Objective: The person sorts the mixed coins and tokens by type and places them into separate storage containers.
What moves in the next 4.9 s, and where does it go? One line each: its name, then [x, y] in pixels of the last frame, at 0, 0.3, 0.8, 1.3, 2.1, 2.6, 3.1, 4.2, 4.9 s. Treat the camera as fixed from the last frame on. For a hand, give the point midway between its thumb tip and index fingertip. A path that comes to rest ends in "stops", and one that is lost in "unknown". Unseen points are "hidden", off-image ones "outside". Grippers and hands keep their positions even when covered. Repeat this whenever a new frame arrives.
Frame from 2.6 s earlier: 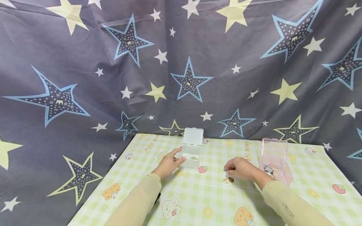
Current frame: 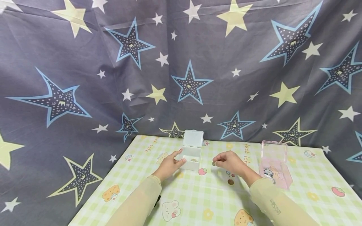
gold coin: [213, 164] [213, 164] [210, 164] [209, 164] [203, 161] [199, 161] [200, 159] hidden hidden
bronze-gold coin: [231, 182] [231, 182] [231, 182] [231, 182] [231, 182] [231, 182] [231, 182] [232, 184] [219, 172]
right hand: [209, 161] [208, 162] [206, 162] [205, 162] [198, 159] [195, 158] [196, 158] [226, 182] [213, 171]

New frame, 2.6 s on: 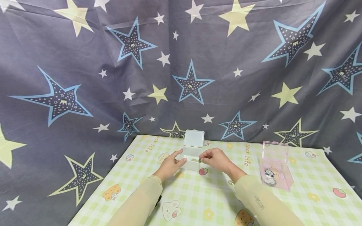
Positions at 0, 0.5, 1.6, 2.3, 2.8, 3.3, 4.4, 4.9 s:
bronze-gold coin: [231, 183] [231, 183] [233, 184] [220, 173] [217, 170] [214, 170] stops
right hand: [196, 158] [197, 158] [227, 182] [214, 171] [211, 168] [209, 168] stops

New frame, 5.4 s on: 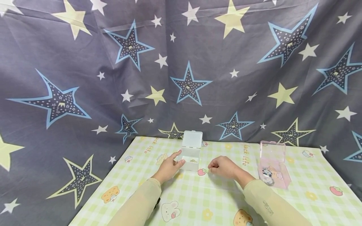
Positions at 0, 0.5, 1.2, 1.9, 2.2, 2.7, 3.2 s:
bronze-gold coin: [209, 171] [207, 170] [204, 169] [201, 158] [197, 153] hidden hidden
right hand: [204, 169] [202, 167] [199, 164] [196, 157] [194, 154] [188, 156] [187, 159]

